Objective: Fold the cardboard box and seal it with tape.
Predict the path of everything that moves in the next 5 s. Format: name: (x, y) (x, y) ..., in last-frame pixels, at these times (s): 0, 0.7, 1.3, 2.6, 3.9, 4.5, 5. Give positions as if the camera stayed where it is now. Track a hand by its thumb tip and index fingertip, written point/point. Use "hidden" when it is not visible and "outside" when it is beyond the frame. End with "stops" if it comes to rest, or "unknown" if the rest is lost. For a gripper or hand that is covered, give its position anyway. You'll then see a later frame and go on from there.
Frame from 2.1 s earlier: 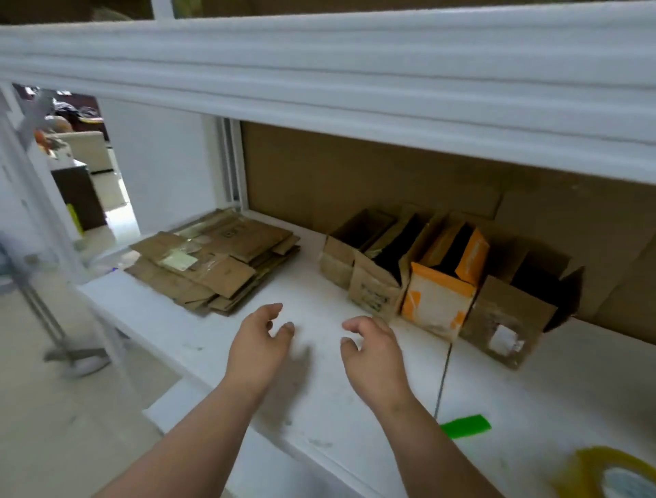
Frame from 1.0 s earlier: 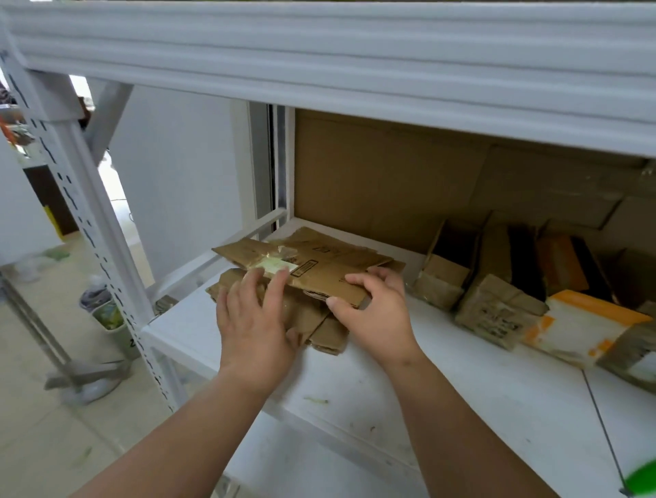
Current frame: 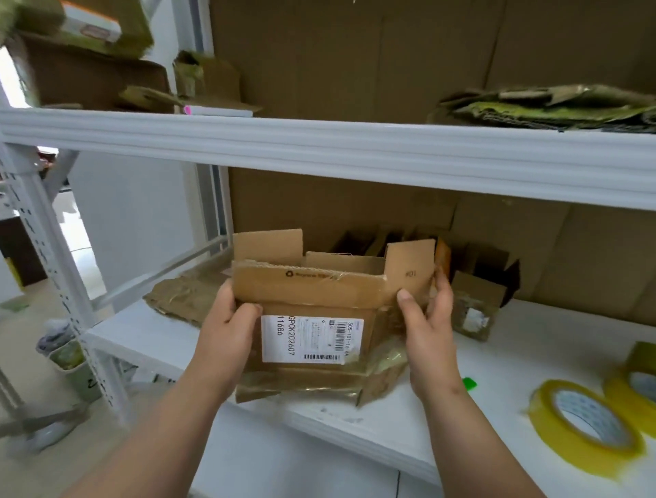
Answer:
brown cardboard box with white shipping label: (323, 323) (351, 337) (365, 343) (442, 382) (467, 377) stops
yellow packing tape roll: (584, 424) (584, 424) (584, 424) (584, 424) (584, 424) (579, 406) (518, 315)
left hand: (254, 299)/(263, 277) (309, 283)/(319, 281) (329, 293)/(319, 256) (424, 372)/(405, 321) (443, 338)/(429, 310) (449, 327)/(441, 316) (449, 333)/(449, 312)
right hand: (400, 288)/(437, 260) (446, 289)/(399, 297) (418, 329)/(446, 280) (481, 343)/(480, 338) (530, 350)/(536, 326) (564, 395)/(573, 401) (514, 323)/(517, 316)

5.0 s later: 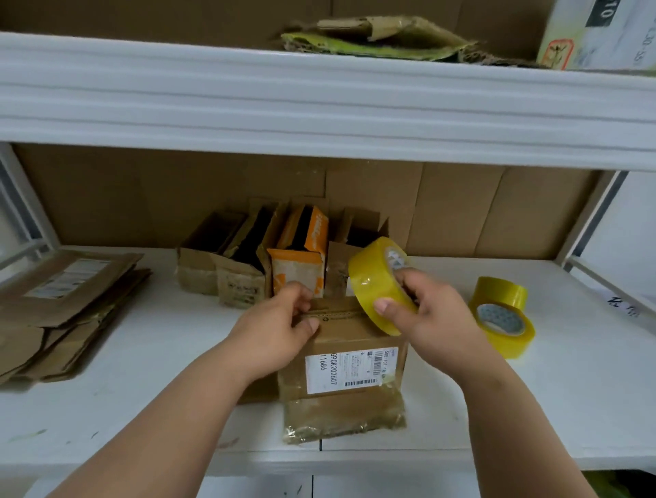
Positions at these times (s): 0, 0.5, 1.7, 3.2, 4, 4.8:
brown cardboard box with white shipping label: (343, 361) (337, 378) (337, 365) stops
yellow packing tape roll: (381, 284) (341, 290) (380, 299) (461, 311) (448, 334) (444, 343)
left hand: (319, 318)/(317, 294) (313, 312)/(305, 314) (290, 302)/(295, 314) (268, 305)/(274, 310) (246, 322)/(256, 312) (271, 341)/(269, 346)
right hand: (375, 297)/(379, 288) (317, 315)/(321, 305) (387, 305)/(368, 294) (462, 288)/(438, 280) (410, 307)/(419, 308) (408, 323)/(415, 320)

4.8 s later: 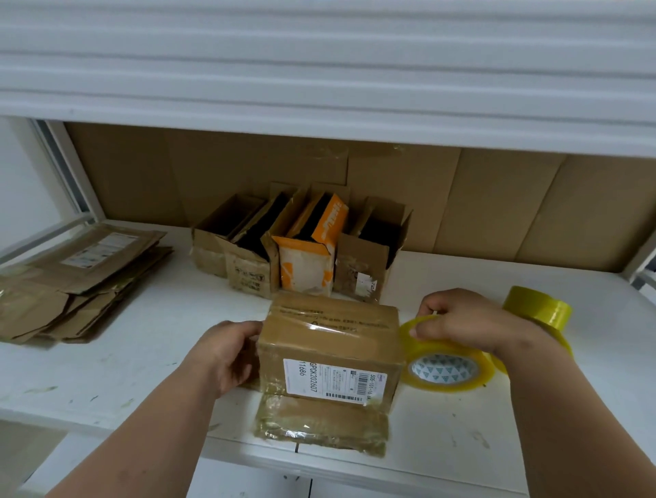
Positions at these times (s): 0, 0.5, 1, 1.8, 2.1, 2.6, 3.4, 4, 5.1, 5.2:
brown cardboard box with white shipping label: (328, 365) (327, 364) (328, 361) (315, 359) (325, 361) (316, 352) (322, 331) (332, 326) (333, 318) (333, 318)
yellow packing tape roll: (447, 359) (445, 360) (441, 363) (414, 390) (410, 391) (402, 395) (404, 411) (396, 402) (391, 403) (390, 403)
green utility knife: (402, 347) (402, 347) (402, 347) (402, 347) (402, 347) (402, 347) (402, 347) (390, 343) (423, 307) (418, 311)
left hand: (263, 332)/(260, 336) (263, 323)/(279, 316) (296, 294)/(289, 289) (304, 288)/(280, 269) (346, 308)/(306, 276) (359, 363)/(324, 306) (342, 343)/(308, 316) (357, 352)/(302, 322) (365, 366)/(355, 361) (363, 367)/(355, 361)
right hand: (407, 331)/(418, 329) (405, 332)/(415, 330) (403, 332)/(416, 335) (380, 348)/(392, 354) (411, 373)/(389, 360) (418, 386)/(394, 366) (405, 402)/(395, 400) (398, 327)/(387, 323) (412, 302)/(408, 296) (409, 307)/(402, 303)

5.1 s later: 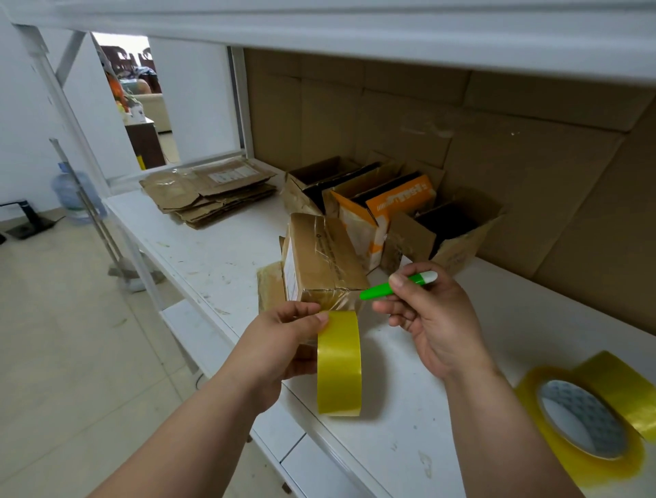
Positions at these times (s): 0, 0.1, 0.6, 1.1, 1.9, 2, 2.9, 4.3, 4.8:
brown cardboard box with white shipping label: (320, 264) (320, 264) (320, 264) (320, 264) (320, 264) (320, 264) (306, 256) (314, 266) (314, 266)
yellow packing tape roll: (338, 362) (337, 362) (344, 364) (340, 363) (331, 363) (330, 363) (293, 361) (302, 331) (365, 332)
green utility knife: (398, 285) (387, 285) (372, 289) (361, 295) (379, 302) (395, 302) (386, 356) stops
left hand: (327, 318)/(328, 313) (326, 317)/(328, 312) (329, 324)/(334, 310) (329, 320)/(331, 312) (319, 321)/(322, 312) (316, 319)/(321, 310) (292, 299)/(295, 307) (268, 274)/(273, 282) (260, 240)/(267, 246)
right hand: (392, 277)/(398, 274) (381, 278)/(387, 278) (364, 278)/(365, 289) (350, 284)/(356, 300) (364, 294)/(376, 308) (382, 293)/(390, 305) (322, 289)/(326, 263) (309, 344)/(302, 332) (362, 323)/(369, 327)

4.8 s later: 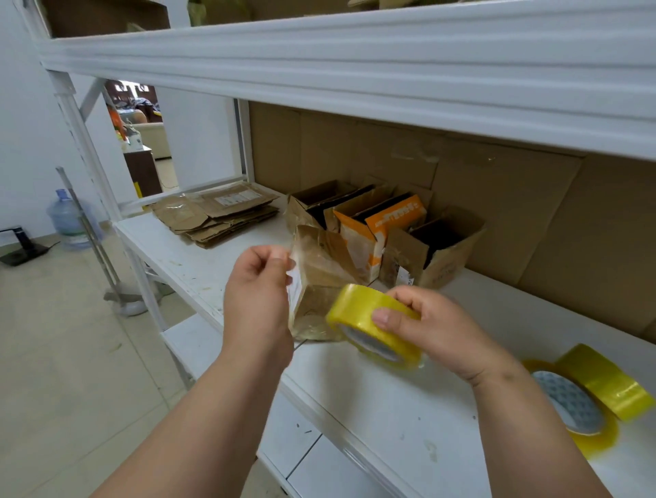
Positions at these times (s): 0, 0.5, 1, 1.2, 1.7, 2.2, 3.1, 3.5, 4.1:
brown cardboard box with white shipping label: (320, 277) (320, 277) (320, 277) (320, 277) (311, 284) (285, 270) (269, 277) (268, 271) (242, 257)
yellow packing tape roll: (374, 325) (416, 310) (406, 288) (401, 294) (380, 300) (333, 316) (308, 314) (310, 318) (257, 308)
left hand: (282, 251)/(290, 255) (287, 255)/(286, 267) (289, 266)/(294, 277) (285, 274)/(291, 288) (278, 292)/(263, 309) (257, 268)/(264, 265) (226, 282)/(234, 293) (242, 268)/(245, 275) (211, 259)/(211, 255)
right hand: (372, 316)/(377, 322) (425, 295)/(413, 283) (397, 268)/(396, 267) (390, 271)/(389, 272) (374, 277)/(370, 279) (328, 289)/(333, 293) (310, 292)/(311, 291) (315, 294)/(311, 291) (266, 298)/(267, 284)

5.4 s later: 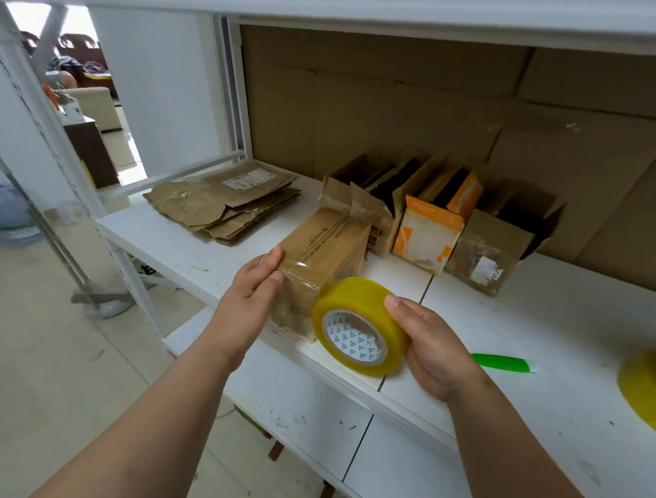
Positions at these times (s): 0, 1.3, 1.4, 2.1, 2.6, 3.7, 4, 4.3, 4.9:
brown cardboard box with white shipping label: (320, 262) (390, 279) (390, 279) (387, 290) (406, 278) stops
yellow packing tape roll: (359, 327) (373, 353) (368, 359) (375, 377) (375, 377) (358, 379) (354, 387) (355, 386) (351, 382)
green utility knife: (502, 362) (502, 362) (502, 362) (502, 362) (502, 362) (376, 310) (366, 308) stops
left hand: (281, 269)/(282, 244) (357, 293)/(346, 260) (349, 293)/(343, 267) (351, 303)/(329, 256) (360, 323)/(322, 273) (350, 324)/(351, 322) (345, 329)/(346, 327) (348, 324)/(346, 325) (335, 318)/(340, 321)
right hand: (381, 298)/(359, 303) (390, 360)/(375, 345) (379, 370)/(367, 355) (383, 363)/(372, 366) (377, 375)/(365, 366) (388, 302)/(364, 292) (375, 290)/(353, 292) (380, 295)/(359, 308) (377, 300)/(360, 310)

